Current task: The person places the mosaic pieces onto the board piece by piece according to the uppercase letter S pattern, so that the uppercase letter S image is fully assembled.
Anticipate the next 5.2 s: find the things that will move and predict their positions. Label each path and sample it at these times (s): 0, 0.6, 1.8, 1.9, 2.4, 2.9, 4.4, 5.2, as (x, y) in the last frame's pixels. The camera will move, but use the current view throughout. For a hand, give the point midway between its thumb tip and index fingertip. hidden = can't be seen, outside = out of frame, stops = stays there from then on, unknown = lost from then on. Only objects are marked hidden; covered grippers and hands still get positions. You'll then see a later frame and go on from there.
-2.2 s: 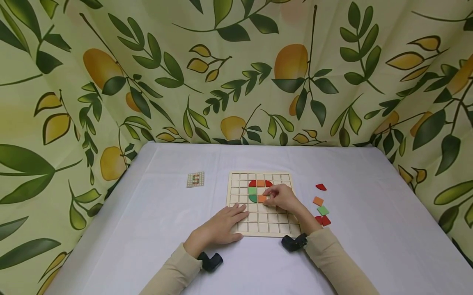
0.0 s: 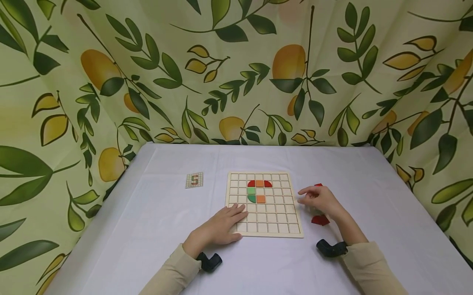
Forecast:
right hand: (302, 199) (314, 193) (325, 188) (325, 188) (324, 188) (325, 190) (325, 188) (314, 189)

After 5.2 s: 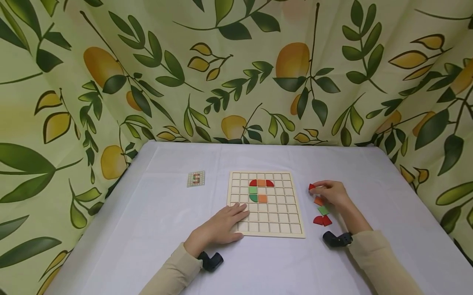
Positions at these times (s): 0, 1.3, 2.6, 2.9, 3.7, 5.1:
red quarter-circle tile: (312, 187) (291, 194) (274, 197) stops
right hand: (316, 190) (294, 197) (276, 200) stops

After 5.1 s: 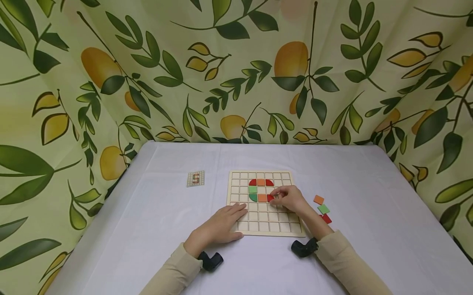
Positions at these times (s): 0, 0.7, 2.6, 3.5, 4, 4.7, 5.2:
right hand: (273, 201) (281, 204) (321, 207) (328, 212) (330, 209) (331, 211) (325, 211)

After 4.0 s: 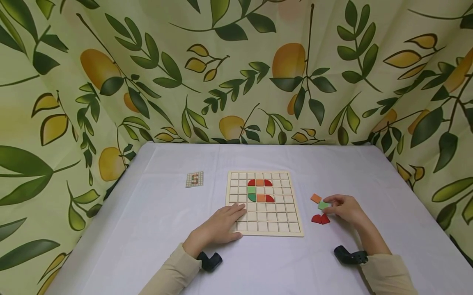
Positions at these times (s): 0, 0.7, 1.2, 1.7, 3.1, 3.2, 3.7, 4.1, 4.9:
light green square tile: (324, 206) (322, 206) (317, 207) (310, 205) (291, 203) (290, 203) (284, 204) (280, 205) (275, 207)
right hand: (328, 209) (329, 211) (324, 210) (317, 210) (296, 206) (295, 206) (288, 207) (285, 209) (279, 211)

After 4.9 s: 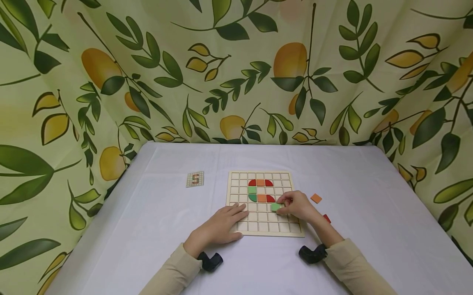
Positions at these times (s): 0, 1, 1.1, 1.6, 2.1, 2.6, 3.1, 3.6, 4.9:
right hand: (280, 211) (276, 210) (276, 210) (276, 210) (280, 209) (294, 206) (306, 207) (314, 214) (321, 221)

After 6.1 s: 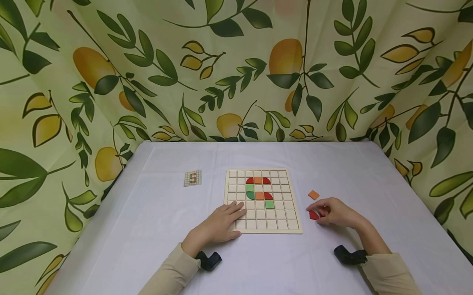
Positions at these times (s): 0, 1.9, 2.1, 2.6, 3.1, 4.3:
red quarter-circle tile: (314, 215) (298, 207) (296, 206) (290, 204) (283, 205) (274, 213)
right hand: (316, 220) (301, 210) (299, 210) (293, 208) (287, 209) (276, 217)

